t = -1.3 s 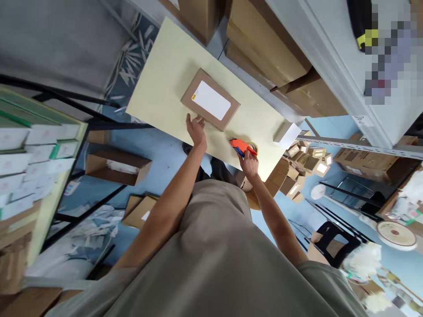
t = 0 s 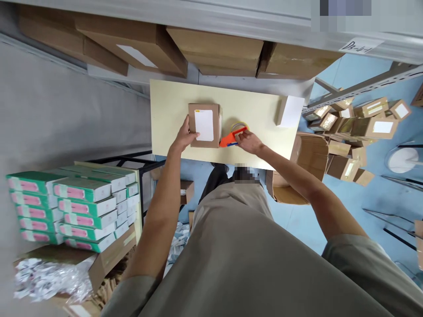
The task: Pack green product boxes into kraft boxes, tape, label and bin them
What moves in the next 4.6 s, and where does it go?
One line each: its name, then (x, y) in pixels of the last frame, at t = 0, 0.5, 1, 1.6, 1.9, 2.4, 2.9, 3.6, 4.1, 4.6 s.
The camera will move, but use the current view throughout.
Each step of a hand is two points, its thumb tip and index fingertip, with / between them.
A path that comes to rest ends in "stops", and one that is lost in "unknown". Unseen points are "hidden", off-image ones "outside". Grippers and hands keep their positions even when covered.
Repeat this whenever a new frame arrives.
small kraft box with white label: hidden (203, 127) (203, 127) (188, 126) (189, 127) (191, 127) (192, 129) (194, 129) (200, 129) (204, 139)
orange and blue tape dispenser: (233, 137) (219, 154) (242, 121) (218, 146) (229, 152) (234, 126) (241, 116) (246, 121) stops
right hand: (236, 143)/(235, 137) (226, 159)/(224, 155) (243, 127)/(244, 120) (214, 153)/(212, 152) (236, 155)/(233, 151) (228, 132)/(235, 126) (234, 123)/(239, 122) (215, 131)/(212, 133) (216, 140)/(214, 139) (208, 139)/(220, 139)

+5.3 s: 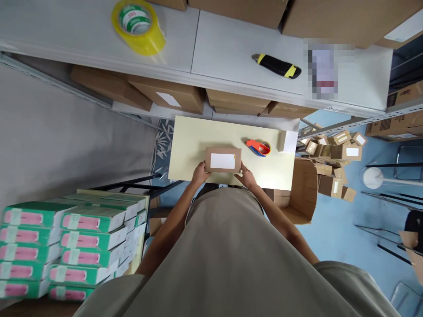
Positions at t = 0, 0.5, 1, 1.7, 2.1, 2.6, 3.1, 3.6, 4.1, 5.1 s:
orange and blue tape dispenser: (258, 148) (258, 148) (251, 147) (211, 44) (213, 53) stops
left hand: (212, 172)/(209, 161) (213, 174)/(209, 159) (223, 154)/(225, 143) (219, 89)/(221, 76) (241, 143)/(240, 139) (272, 152)/(270, 148) (273, 151)/(270, 147) (277, 147)/(276, 143) (275, 145)/(274, 142) (279, 155)/(286, 149)
right hand: (235, 174)/(238, 159) (234, 173)/(237, 161) (246, 147)/(246, 145) (215, 60)/(213, 39) (250, 109)/(248, 96) (283, 145)/(292, 145) (283, 145)/(291, 144) (286, 133)/(291, 132) (294, 128)/(295, 133) (301, 160)/(294, 162)

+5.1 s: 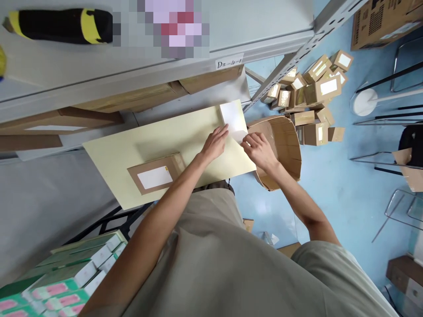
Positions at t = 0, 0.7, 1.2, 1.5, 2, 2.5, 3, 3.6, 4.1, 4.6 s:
white label with yellow corner: (239, 137) (241, 148) (239, 147) (240, 145) (231, 156) (176, 171) (125, 183) (134, 206) (138, 224) (159, 223)
plain white label sheet: (233, 118) (236, 131) (235, 129) (235, 130) (235, 143) (204, 157) (167, 173) (183, 179) (170, 208) (200, 214)
left hand: (224, 143)/(231, 130) (222, 142)/(231, 131) (222, 144)/(231, 131) (225, 146)/(231, 132) (226, 147)/(231, 141) (169, 182)/(176, 175) (118, 194)/(122, 187) (131, 205)/(150, 191) (156, 213)/(159, 209) (176, 212)/(172, 212)
right hand: (245, 144)/(239, 148) (239, 158)/(236, 161) (237, 155)/(232, 150) (236, 155)/(231, 154) (233, 164)/(231, 165) (187, 162)/(196, 153) (156, 182)/(171, 175) (174, 180)/(190, 172) (161, 209)/(163, 205) (172, 210)/(181, 210)

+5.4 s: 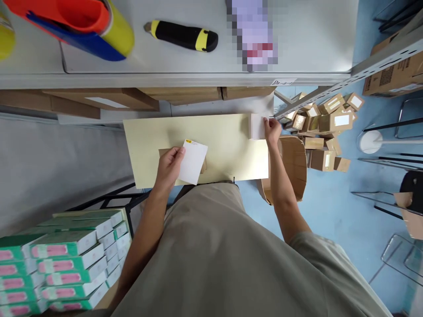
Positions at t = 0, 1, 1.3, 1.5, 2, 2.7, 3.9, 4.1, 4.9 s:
white label with yellow corner: (192, 162) (156, 173) (128, 178) (114, 179) (80, 178) (62, 186) (158, 164) (161, 169) (172, 181)
left hand: (186, 146)/(184, 156) (133, 197)/(147, 191) (115, 210)/(127, 201) (103, 213)/(116, 205) (62, 213)/(85, 206) (60, 195)/(76, 192) (47, 152)/(49, 162) unknown
right hand: (264, 118)/(264, 124) (152, 178)/(179, 180) (116, 186)/(155, 186) (100, 186)/(143, 186) (71, 182)/(116, 185) (55, 189)/(81, 179) (162, 174)/(169, 176) (161, 175)/(169, 177) (179, 172)/(181, 169)

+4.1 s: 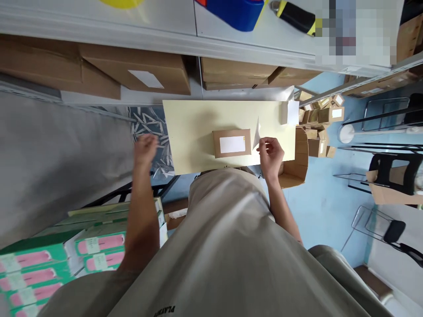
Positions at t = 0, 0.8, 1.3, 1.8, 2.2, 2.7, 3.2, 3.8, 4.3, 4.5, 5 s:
white label with yellow corner: (256, 136) (252, 150) (238, 161) (235, 149) (230, 144) stops
right hand: (261, 140)/(260, 143) (264, 140)/(258, 140) (259, 165)/(256, 168) (250, 144)/(251, 150) (242, 140)/(242, 144) (243, 141)/(241, 143) (242, 141)/(241, 144) (235, 153)/(239, 137) (218, 160)/(221, 142) (223, 157)/(226, 141) (215, 157)/(218, 139)

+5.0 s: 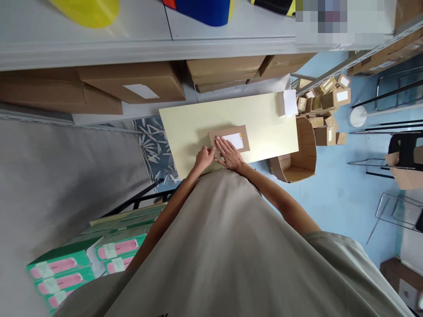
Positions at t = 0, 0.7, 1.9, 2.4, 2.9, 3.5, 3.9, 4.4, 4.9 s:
small kraft box with white label: (229, 142) (228, 141) (306, 138) (316, 141) (300, 133) (300, 133) hidden hidden hidden
white label with yellow corner: (230, 143) (228, 142) (312, 127) hidden hidden (327, 138) hidden hidden hidden
left hand: (213, 148)/(212, 151) (213, 149)/(211, 152) (293, 142)/(287, 131) (312, 137)/(312, 129) (301, 134)/(299, 128) (274, 149)/(270, 146) (230, 195)/(224, 186) (175, 255)/(170, 248) (165, 246)/(153, 243)
right hand: (213, 157)/(215, 139) (238, 148)/(247, 136) (322, 146)/(315, 143) unknown

